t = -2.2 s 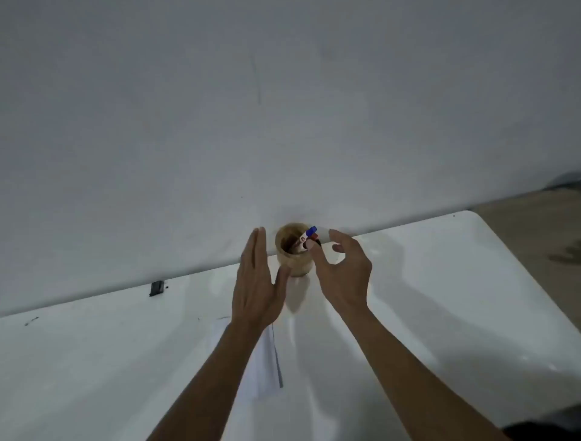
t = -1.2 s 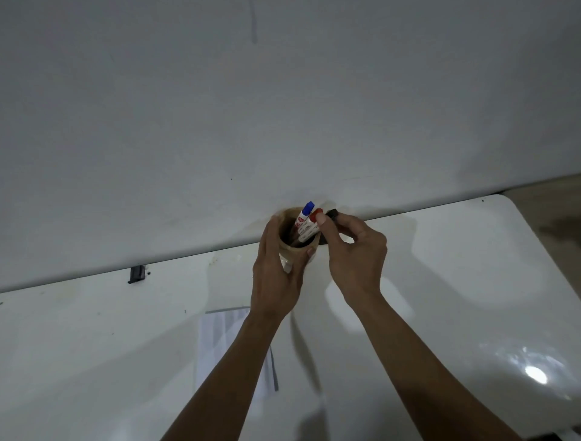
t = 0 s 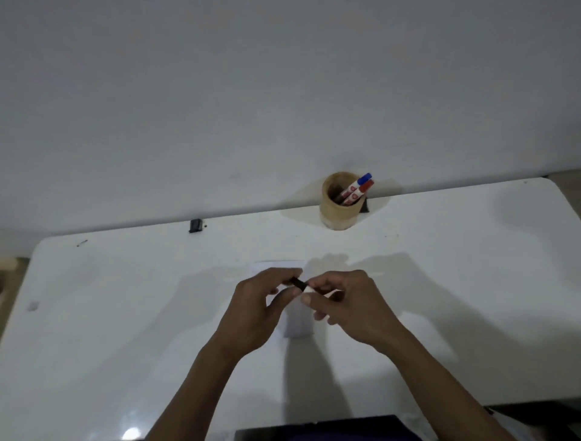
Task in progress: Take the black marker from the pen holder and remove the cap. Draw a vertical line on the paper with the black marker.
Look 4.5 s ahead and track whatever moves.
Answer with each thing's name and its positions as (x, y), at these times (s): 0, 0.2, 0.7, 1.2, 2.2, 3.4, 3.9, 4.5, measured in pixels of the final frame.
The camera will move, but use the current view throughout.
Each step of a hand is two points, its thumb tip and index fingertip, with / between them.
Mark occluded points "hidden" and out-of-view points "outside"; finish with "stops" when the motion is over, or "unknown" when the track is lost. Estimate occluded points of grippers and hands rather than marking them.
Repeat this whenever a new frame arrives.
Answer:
black marker: (313, 293) (280, 322) (241, 344) (253, 313) (308, 287) (282, 266) stops
black marker cap: (298, 283) (261, 313) (213, 349) (201, 335) (202, 270) stops
left hand: (295, 289)/(301, 272) (255, 319)/(261, 317) (197, 370)/(201, 361) (194, 342)/(194, 357) (219, 293)/(211, 277) (253, 310)/(245, 280) stops
right hand: (304, 297)/(304, 291) (280, 335)/(285, 325) (221, 345)/(221, 346) (245, 310)/(233, 318) (286, 286)/(295, 285) (258, 267)/(266, 267) stops

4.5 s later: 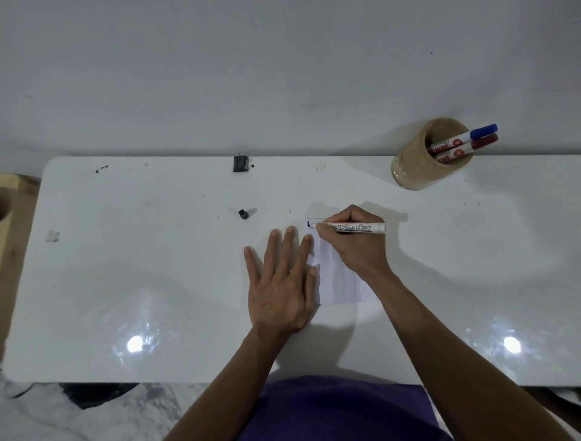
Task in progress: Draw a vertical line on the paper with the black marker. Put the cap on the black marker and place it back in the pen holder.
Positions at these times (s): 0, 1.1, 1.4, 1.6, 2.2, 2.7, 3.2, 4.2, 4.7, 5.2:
black marker: (350, 227) (364, 230) (341, 242) (327, 259) (303, 294) (338, 288) (415, 227) (456, 135) (454, 137) (453, 141)
black marker cap: (243, 215) (253, 224) (259, 242) (258, 258) (248, 283) (276, 270) (399, 200) (477, 118) (480, 122) (480, 124)
left hand: (310, 269)/(303, 235) (252, 235)/(254, 228) (254, 261)/(257, 251) (249, 280)/(252, 270) (237, 305)/(239, 296) (272, 282)/(278, 279) (414, 216)/(414, 211) (468, 174)/(446, 130) (470, 171)/(449, 128) (468, 172)/(441, 129)
right hand: (320, 226)/(329, 229) (339, 228)/(344, 227) (316, 245)/(317, 239) (297, 264)/(301, 257) (267, 294)/(272, 290) (341, 295)/(360, 291) (411, 236)/(417, 209) (481, 121)/(495, 107) (481, 121)/(492, 115) (476, 124)/(488, 117)

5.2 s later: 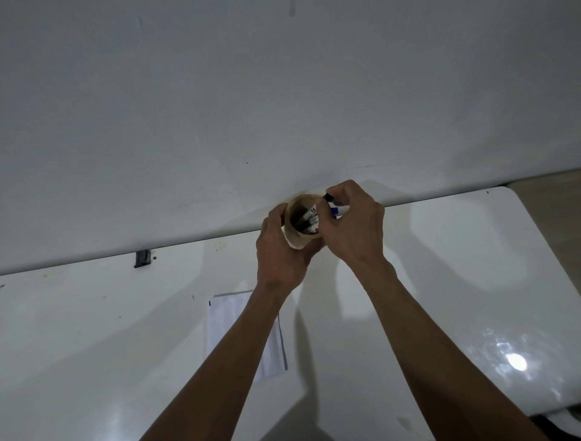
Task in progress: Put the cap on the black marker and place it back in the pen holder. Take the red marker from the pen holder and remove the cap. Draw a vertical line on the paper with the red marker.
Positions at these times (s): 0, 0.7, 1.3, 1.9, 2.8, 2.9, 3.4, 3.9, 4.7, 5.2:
red marker: (318, 224) (318, 223) (376, 213) (311, 280) (197, 430) (196, 423) (239, 320) (250, 303) (244, 297) (245, 296)
red marker cap: hidden (332, 217) (419, 191) (301, 266) outside outside (151, 357) (155, 303) stops
left hand: (328, 238)/(298, 205) (325, 237)/(299, 204) (325, 243)/(297, 208) (267, 271)/(260, 241) outside outside (147, 320)/(145, 321) (159, 304)/(152, 290) (212, 347)/(206, 321) (211, 346)/(204, 320)
right hand: (320, 200)/(330, 192) (323, 219)/(334, 218) (406, 192)/(412, 192) (301, 283)/(304, 273) (160, 434)/(159, 438) (164, 423)/(161, 432) (216, 317)/(215, 325) (228, 305)/(230, 308) (217, 303)/(227, 302) (217, 301)/(229, 301)

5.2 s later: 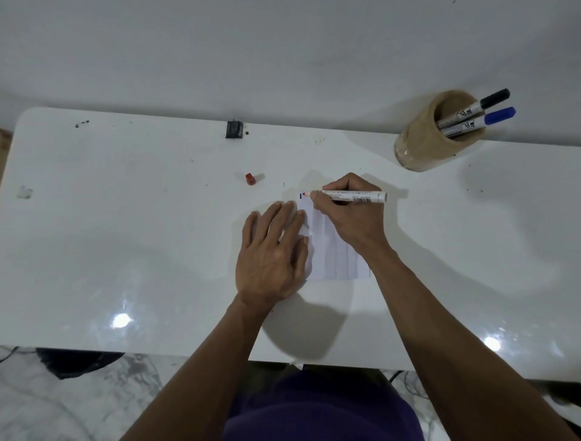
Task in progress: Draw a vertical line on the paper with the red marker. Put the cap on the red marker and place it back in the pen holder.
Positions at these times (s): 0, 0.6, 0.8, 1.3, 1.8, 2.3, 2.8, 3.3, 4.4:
red marker: (348, 195) (347, 196) (348, 197) (347, 197) (364, 187) (367, 183) (353, 182) (330, 242) (439, 213)
red marker cap: (251, 179) (251, 179) (251, 179) (251, 179) (251, 179) (247, 180) (261, 206) (245, 277) (471, 172)
left hand: (299, 237)/(295, 211) (300, 236)/(294, 210) (299, 236)/(294, 211) (299, 237)/(294, 212) (288, 222)/(278, 199) (246, 180)/(245, 183) (262, 216)/(265, 202) (250, 286)/(252, 274) (458, 192)/(443, 176)
right hand: (315, 193)/(327, 197) (315, 194)/(327, 200) (316, 197)/(327, 201) (315, 199)/(328, 204) (327, 189)/(343, 184) (344, 185)/(359, 178) (328, 187)/(328, 186) (290, 268)/(292, 263) (456, 216)/(485, 163)

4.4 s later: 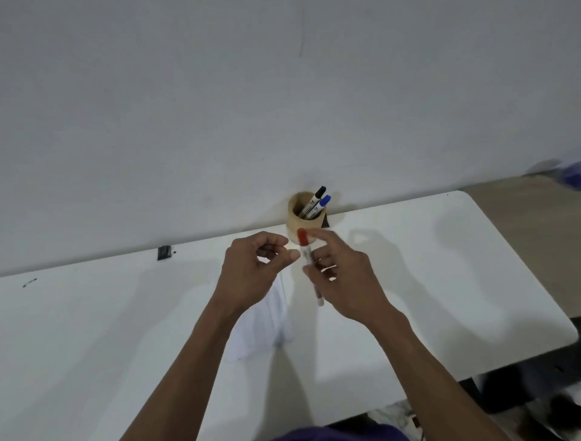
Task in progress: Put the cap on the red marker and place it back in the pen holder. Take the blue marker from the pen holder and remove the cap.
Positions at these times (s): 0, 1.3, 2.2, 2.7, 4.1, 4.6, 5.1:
red marker: (311, 268) (310, 202) stops
red marker cap: (303, 237) hidden (322, 193) stops
blue marker: (315, 210) hidden (325, 202) (342, 240) (258, 298) (272, 275) (272, 273)
blue marker cap: (325, 200) hidden (344, 189) (330, 211) (162, 339) (179, 280) (181, 282)
left hand: (296, 251)/(289, 245) (324, 223)/(297, 202) (321, 225)/(298, 200) (289, 228)/(281, 215) (169, 336)/(167, 340) (182, 281)/(178, 284) (188, 281)/(167, 266)
right hand: (306, 266)/(304, 231) (319, 182)/(319, 183) (336, 189)/(339, 191) (324, 215)/(339, 215) (236, 298)/(233, 302) (251, 276)/(251, 281) (249, 279)/(253, 279)

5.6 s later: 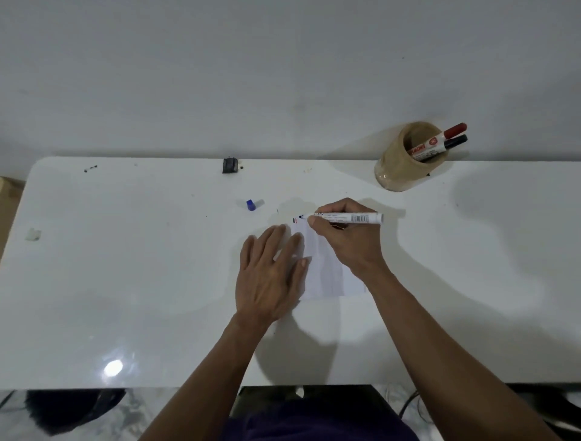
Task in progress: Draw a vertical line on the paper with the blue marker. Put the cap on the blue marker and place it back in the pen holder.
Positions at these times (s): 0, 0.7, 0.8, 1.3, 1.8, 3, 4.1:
blue marker: (344, 217) (338, 217) (338, 218) (339, 219) (353, 218) (342, 215) (353, 301)
blue marker cap: (251, 205) (251, 205) (251, 205) (251, 205) (251, 205) (259, 234) (285, 286)
left hand: (301, 259)/(293, 238) (300, 257)/(291, 236) (300, 257)/(291, 236) (300, 256)/(291, 236) (301, 257)/(295, 238) (259, 239)/(263, 231) (287, 287)/(296, 287)
right hand: (312, 219)/(321, 217) (310, 216)/(320, 220) (310, 217)/(321, 222) (311, 221)/(321, 225) (317, 219)/(329, 215) (323, 210)/(323, 214) (357, 302)/(374, 300)

